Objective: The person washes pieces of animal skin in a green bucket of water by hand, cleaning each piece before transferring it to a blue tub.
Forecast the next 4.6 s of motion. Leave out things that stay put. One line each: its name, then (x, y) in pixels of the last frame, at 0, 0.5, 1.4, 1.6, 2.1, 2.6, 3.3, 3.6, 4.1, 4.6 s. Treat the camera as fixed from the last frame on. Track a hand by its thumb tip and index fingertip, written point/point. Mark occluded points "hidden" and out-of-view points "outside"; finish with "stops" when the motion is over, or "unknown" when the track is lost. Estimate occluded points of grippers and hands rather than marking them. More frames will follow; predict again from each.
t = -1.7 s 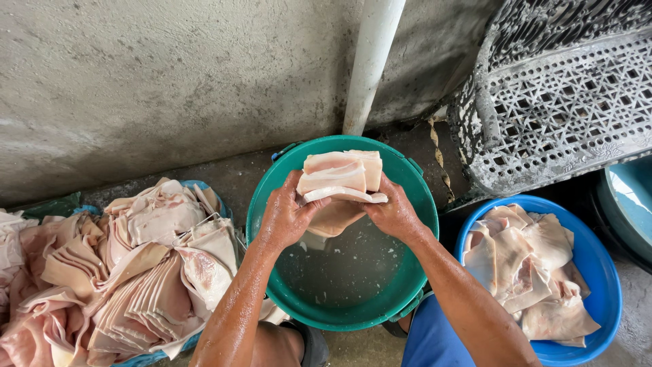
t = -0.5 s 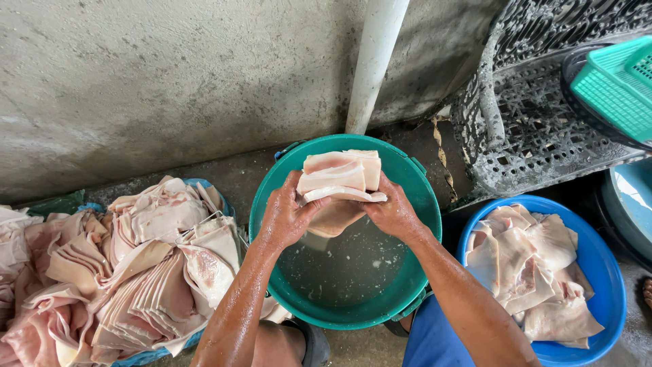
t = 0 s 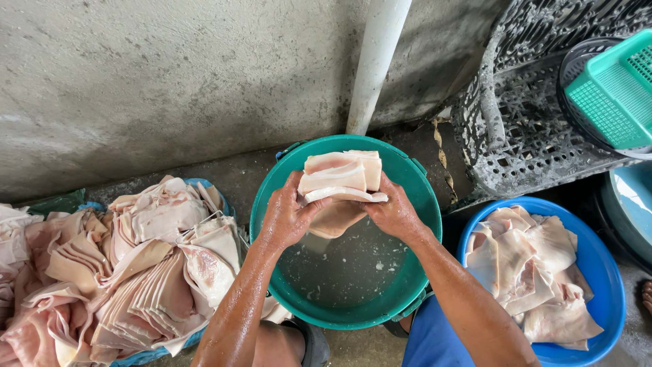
folded stack of animal skin pieces: (340, 188) (339, 188) (364, 189) (389, 190) (520, 223) (585, 279) (562, 258) (556, 256) (542, 254) (542, 254)
left hand: (330, 199)/(314, 174) (329, 199)/(312, 174) (359, 197)/(346, 174) (390, 200)/(376, 174) (548, 227)/(543, 202) (623, 276)/(622, 259) (556, 254)/(540, 230) (548, 247)/(566, 241) (547, 258)/(571, 248) (559, 244)/(587, 229)
right hand: (356, 202)/(357, 169) (355, 203)/(357, 169) (380, 207)/(387, 172) (406, 209)/(416, 179) (546, 249)/(566, 233) (608, 299)/(625, 292) (562, 266)/(582, 266) (555, 265)/(573, 265) (555, 263)/(577, 266) (563, 260)/(610, 264)

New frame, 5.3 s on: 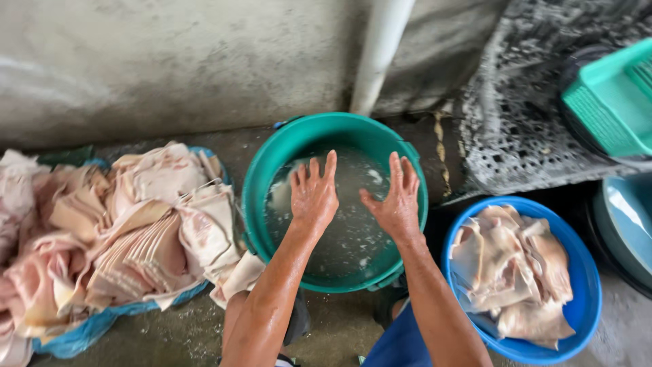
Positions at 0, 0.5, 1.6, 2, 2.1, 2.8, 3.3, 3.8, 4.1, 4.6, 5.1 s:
bunch of pale animal skin pieces: hidden hidden (335, 202) (327, 215) (330, 206) (316, 208) (311, 191) (311, 192) (306, 190) (312, 193) (320, 203)
pinkish animal skin piece: hidden hidden hidden hidden hidden hidden hidden hidden hidden (353, 179) (328, 193)
left hand: (325, 186)/(330, 151) (298, 207)/(292, 177) (320, 200)/(324, 203) (309, 203)/(322, 202) (314, 202)/(322, 207) (281, 198)/(304, 190) (311, 189)/(305, 193) (303, 191)/(304, 199) (302, 184)/(303, 196) (305, 205)/(305, 207) (300, 194)/(316, 201)
right hand: (363, 194)/(396, 155) (314, 225)/(310, 189) (344, 177)/(361, 166) (330, 206)/(333, 200) (348, 195)/(352, 198) (307, 199)/(305, 188) (357, 211)/(360, 213) (342, 228)/(345, 228) (350, 220)/(351, 218) (353, 177)/(359, 173) (343, 184)/(356, 169)

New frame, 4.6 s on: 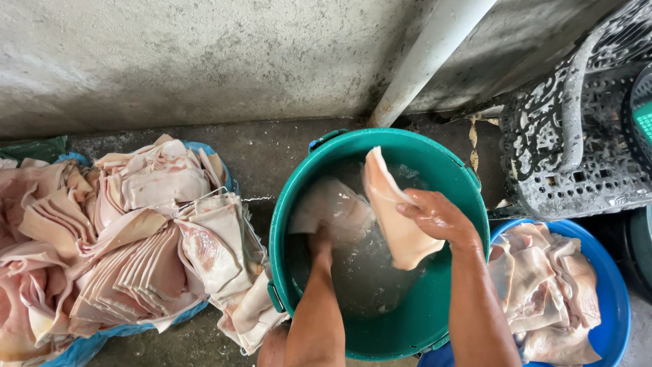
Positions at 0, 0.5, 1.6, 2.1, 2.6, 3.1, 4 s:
bunch of pale animal skin pieces: (332, 209) (345, 227) (359, 199) (334, 199) (334, 209) (333, 232) (344, 222)
pinkish animal skin piece: (399, 212) (356, 216) hidden hidden hidden hidden hidden
whitish animal skin piece: hidden hidden hidden hidden hidden (376, 214) (344, 218)
left hand: (323, 224)/(322, 224) (323, 216)/(339, 222) (363, 215)/(352, 207) (343, 211)/(331, 203) (337, 207)/(329, 202) (328, 222)/(334, 225) (326, 224)/(341, 220)
right hand: (402, 211)/(405, 204) (374, 206)/(389, 189) (380, 248)/(386, 245) (359, 253)/(364, 247) (363, 249)/(366, 240) (392, 212)/(399, 194) (371, 250)/(366, 239)

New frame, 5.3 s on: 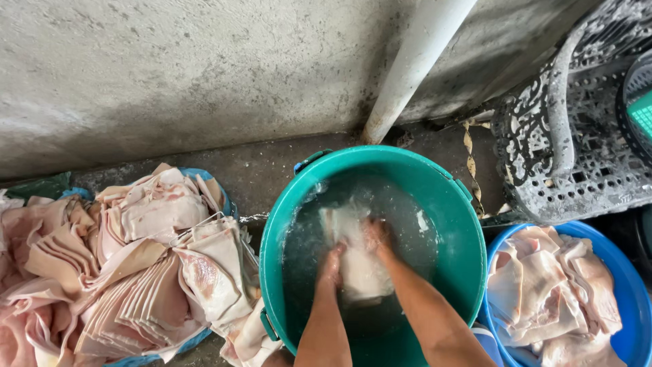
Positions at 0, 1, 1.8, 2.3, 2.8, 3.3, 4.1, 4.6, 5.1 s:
bunch of pale animal skin pieces: (357, 252) (351, 249) (343, 248) (360, 252) (354, 249) (347, 229) (361, 238) stops
left hand: (341, 247)/(335, 251) (336, 253)/(317, 246) (355, 256)/(362, 258) (347, 250)/(336, 244) (347, 257)/(333, 257) (342, 247)/(329, 224) (349, 266)/(344, 246) (341, 272)/(338, 256) (342, 274)/(339, 258)
right hand: (360, 227)/(367, 212) (363, 259)/(360, 250) (350, 258)/(348, 250) (390, 218)/(390, 219) (369, 250)/(364, 249) (367, 242)/(365, 229) (388, 279)/(393, 241) (398, 264)/(383, 247) (385, 275)/(383, 250)

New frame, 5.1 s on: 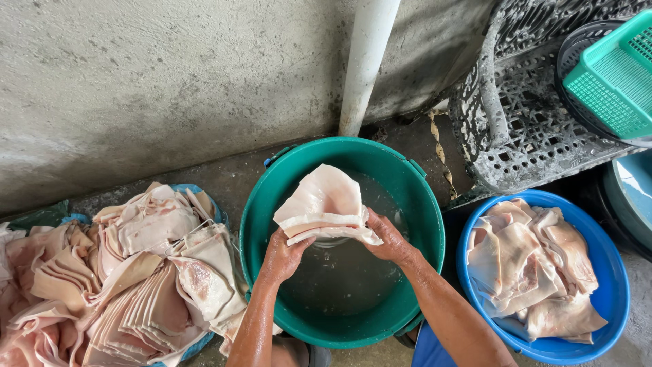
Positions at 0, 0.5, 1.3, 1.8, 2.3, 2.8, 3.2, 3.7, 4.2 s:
bunch of pale animal skin pieces: (325, 208) (325, 206) (325, 205) (326, 204) (333, 203) (483, 202) (612, 238) (631, 302) (591, 296)
left hand: (314, 237)/(311, 225) (314, 236)/(311, 223) (313, 234)/(310, 221) (314, 233)/(310, 220) (322, 229)/(316, 216) (471, 225)/(468, 198) (610, 236)/(619, 214) (644, 293)/(649, 274) (589, 289)/(599, 259)
right hand: (351, 235)/(345, 211) (358, 223)/(346, 213) (363, 215)/(347, 215) (363, 217)/(347, 217) (376, 213)/(355, 211) (482, 255)/(501, 226) (591, 272)/(610, 261) (621, 324)/(625, 319) (608, 311)/(629, 318)

